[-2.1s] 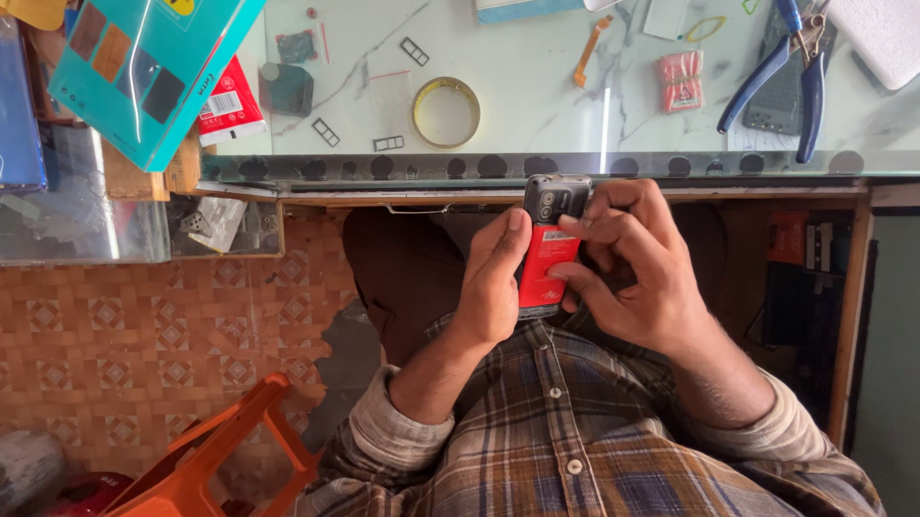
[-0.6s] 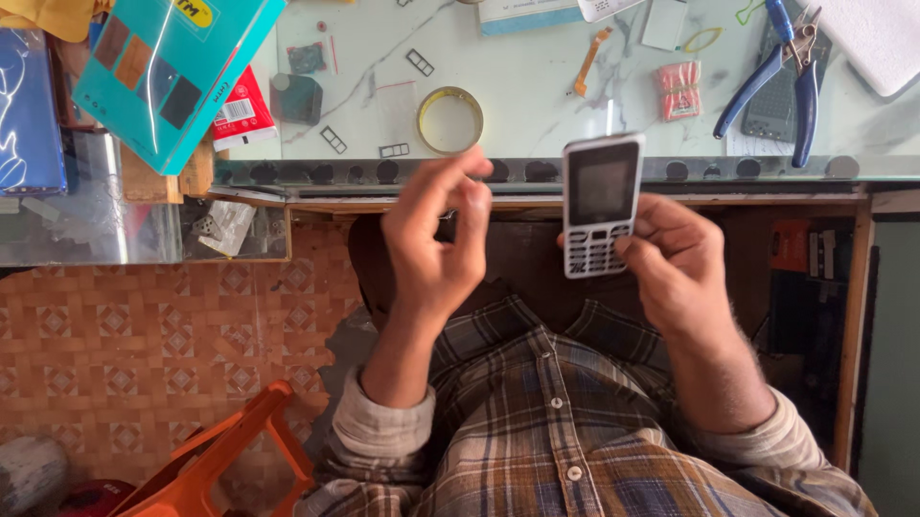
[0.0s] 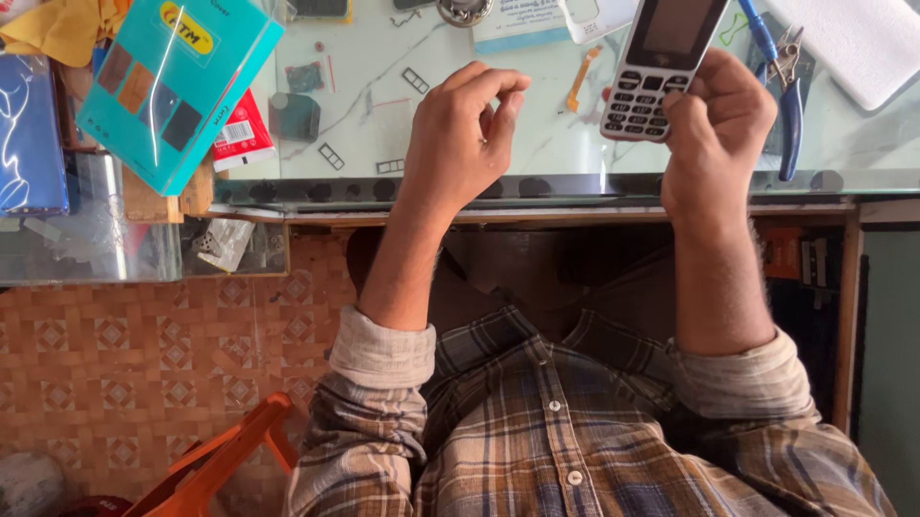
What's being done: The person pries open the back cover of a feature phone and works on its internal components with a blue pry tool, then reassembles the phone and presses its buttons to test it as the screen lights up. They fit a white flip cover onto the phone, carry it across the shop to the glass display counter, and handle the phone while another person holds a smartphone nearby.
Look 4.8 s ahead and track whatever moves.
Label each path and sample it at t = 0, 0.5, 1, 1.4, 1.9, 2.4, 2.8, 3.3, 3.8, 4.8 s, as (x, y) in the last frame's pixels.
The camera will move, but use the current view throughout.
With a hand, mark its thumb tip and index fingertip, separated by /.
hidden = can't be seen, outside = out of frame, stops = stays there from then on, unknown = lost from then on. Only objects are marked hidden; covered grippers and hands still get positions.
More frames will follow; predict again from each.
keypad feature phone: (660, 60) (672, 61) (663, 55) (656, 59) (649, 65) (644, 68) (621, 70) (486, 82) (411, 91) (479, 75)
white phone back cover: (597, 14) (597, 14) (597, 14) (597, 14) (597, 14) (597, 14) (597, 14) (597, 14) (597, 14) (660, 4)
left hand: (522, 94)/(526, 85) (514, 105)/(522, 98) (510, 107)/(517, 101) (511, 109)/(515, 103) (508, 110)/(515, 102) (507, 110)/(514, 104) (510, 112)/(512, 94) (464, 74)/(490, 67) (399, 84)/(452, 46) (453, 74)/(489, 30)
right hand: (677, 102)/(658, 57) (674, 114)/(666, 74) (664, 108)/(660, 64) (659, 112)/(655, 69) (658, 113)/(654, 68) (654, 117)/(647, 72) (639, 110)/(643, 59) (602, 98)/(592, 81) (550, 121)/(540, 65) (676, 2)/(670, 4)

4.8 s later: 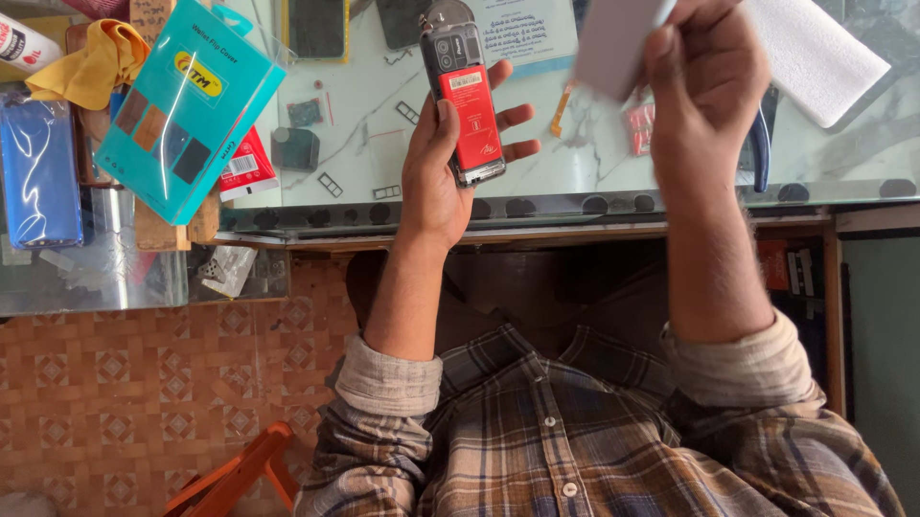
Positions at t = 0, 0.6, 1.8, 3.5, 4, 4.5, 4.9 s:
keypad feature phone: (467, 105) (480, 127) (511, 121) (412, 146) (427, 128) (382, 142) (443, 41)
white phone back cover: (622, 40) (483, 133) (500, 128) (342, 159) (341, 130) (321, 134) (430, 33)
blue screwdriver tool: (714, 39) (714, 39) (560, 55) hidden hidden hidden hidden
blue-handled cutting pliers: (759, 141) (759, 141) (759, 141) (759, 141) (759, 141) (759, 141) (739, 120)
left hand: (443, 105)/(475, 65) (471, 109)/(500, 81) (527, 135)/(528, 98) (436, 153)/(435, 116) (457, 138)/(450, 113) (412, 140)/(398, 111) (481, 73)/(418, 27)
right hand: (645, 35)/(639, 37) (677, 65)/(701, 44) (550, 61)/(535, 61) unknown

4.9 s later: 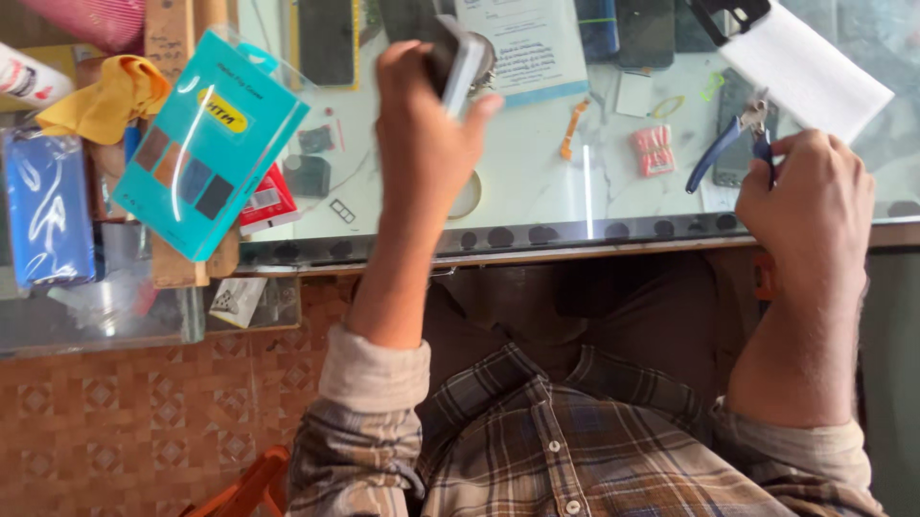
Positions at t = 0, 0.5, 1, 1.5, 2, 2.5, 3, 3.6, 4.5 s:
keypad feature phone: (454, 69) (479, 81) (81, 236) (202, 225) (116, 262) (482, 178) (578, 224) (540, 237) (321, 371)
white phone back cover: (466, 75) (302, 151) (115, 239) (127, 254) (137, 268) (485, 186) hidden hidden hidden
blue-handled cutting pliers: (742, 141) outside outside outside outside stops
black phone case: (730, 17) (730, 17) (730, 17) (730, 17) (721, 42) (559, 223) (587, 204) (543, 229) (309, 377)
teal flip cover package: (211, 144) (211, 144) (211, 144) (211, 144) (211, 144) (211, 144) (211, 144) (211, 144) (296, 153)
metal wristwatch: (480, 60) (286, 122) (73, 190) (68, 189) (63, 188) stops
left hand: (491, 99)/(431, 56) (500, 117)/(444, 44) (164, 208)/(52, 211) (231, 242)/(177, 209) (167, 252)/(132, 243) (473, 166)/(492, 156) (587, 236)/(591, 204) (501, 195)/(580, 213) (283, 368)/(324, 324)
right hand: (758, 165)/(778, 161) outside outside (279, 41)/(260, 11) (711, 98)/(751, 55) (580, 246)/(590, 225) (612, 168)/(603, 177) (603, 152)/(579, 154) (368, 103)/(395, 111)

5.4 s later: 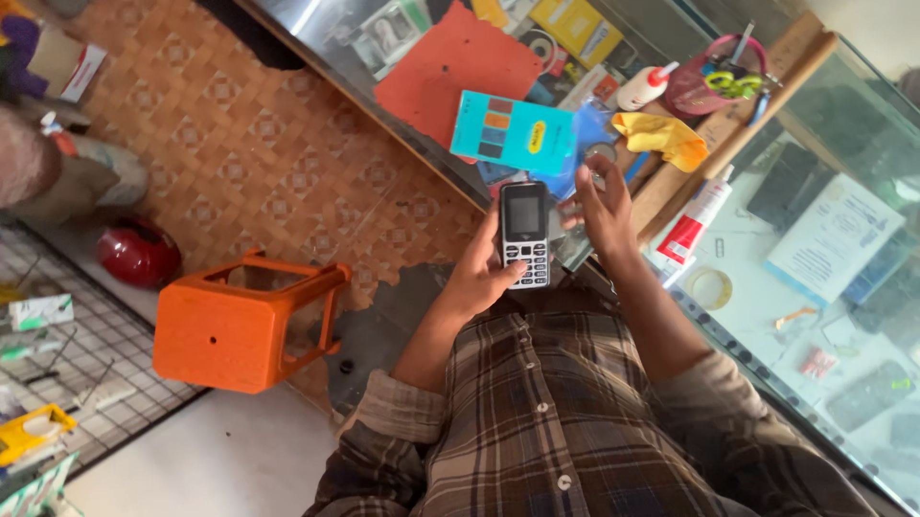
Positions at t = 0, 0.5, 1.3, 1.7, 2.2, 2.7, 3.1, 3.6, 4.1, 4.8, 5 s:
keypad feature phone: (525, 234) (777, 257) (881, 243) (878, 241) (722, 331) (783, 496) outside outside outside outside outside
black phone case: (525, 187) (759, 263) (873, 250) (868, 242) (717, 332) (781, 508) outside outside outside outside outside
teal flip cover package: (513, 135) (475, 136) (462, 161) (465, 137) hidden hidden hidden hidden hidden hidden hidden
left hand: (527, 262)/(507, 192) (496, 195)/(505, 109) (490, 189)/(431, 122) (500, 122)/(454, 78) (678, 290)/(690, 265) (740, 444)/(737, 447) (784, 515)/(794, 514) outside outside outside outside
right hand: (581, 170)/(579, 162) (768, 262)/(799, 258) (655, 227)/(695, 208) (804, 224)/(846, 215) (672, 345)/(728, 327) outside outside outside outside outside outside

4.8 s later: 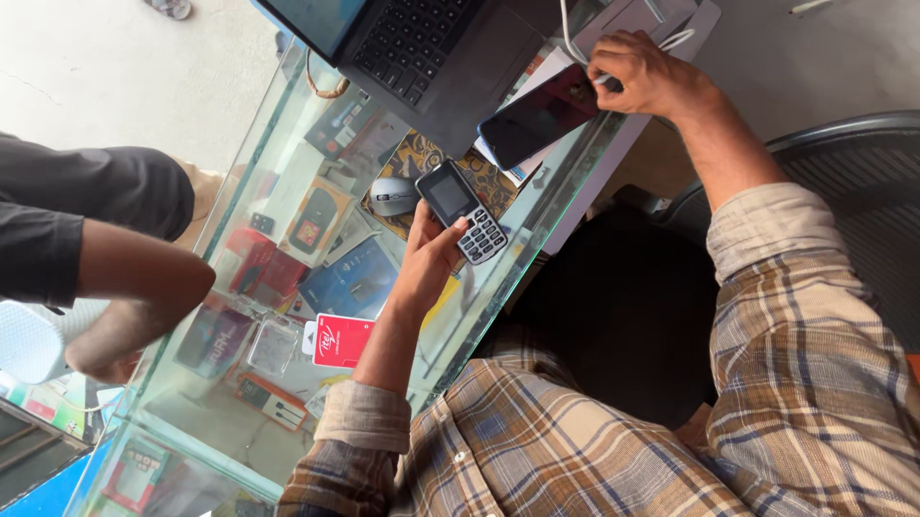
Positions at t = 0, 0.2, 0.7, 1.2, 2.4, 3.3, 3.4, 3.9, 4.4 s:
keypad feature phone: (461, 211) (471, 201) (466, 207) (453, 159) (450, 152) (550, 166) (551, 164) (662, 44) outside
black phone case: (453, 200) (464, 189) (459, 195) (471, 179) (439, 144) (552, 155) (552, 153) hidden hidden
white charging cable: (574, 46) (569, 45) (586, 36) (486, 91) (484, 90) (479, 92) (488, 87) (605, 145) (626, 49)
left hand: (463, 223)/(456, 189) (471, 209)/(466, 176) (471, 219)/(461, 188) (449, 166)/(444, 133) (463, 167)/(389, 119) (534, 207)/(523, 145) (534, 208)/(523, 145) (449, 252)/(446, 213) (392, 385)/(394, 360)
right hand: (590, 89)/(586, 75) (588, 90)/(585, 75) (602, 53)/(608, 47) (514, 198)/(517, 184) (513, 212)/(514, 196) (561, 205)/(565, 177) (561, 203)/(566, 175) (669, 20)/(668, 18) outside

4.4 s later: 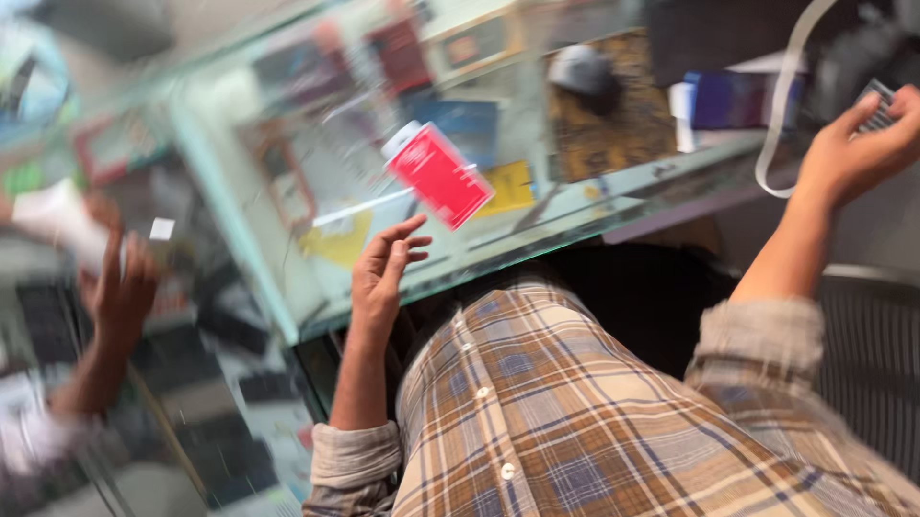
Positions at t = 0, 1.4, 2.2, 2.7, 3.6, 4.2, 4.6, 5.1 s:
left hand: (402, 243)/(415, 224) (562, 501)/(552, 491) outside outside outside outside outside outside
right hand: (868, 78)/(895, 77) outside outside outside outside outside outside outside

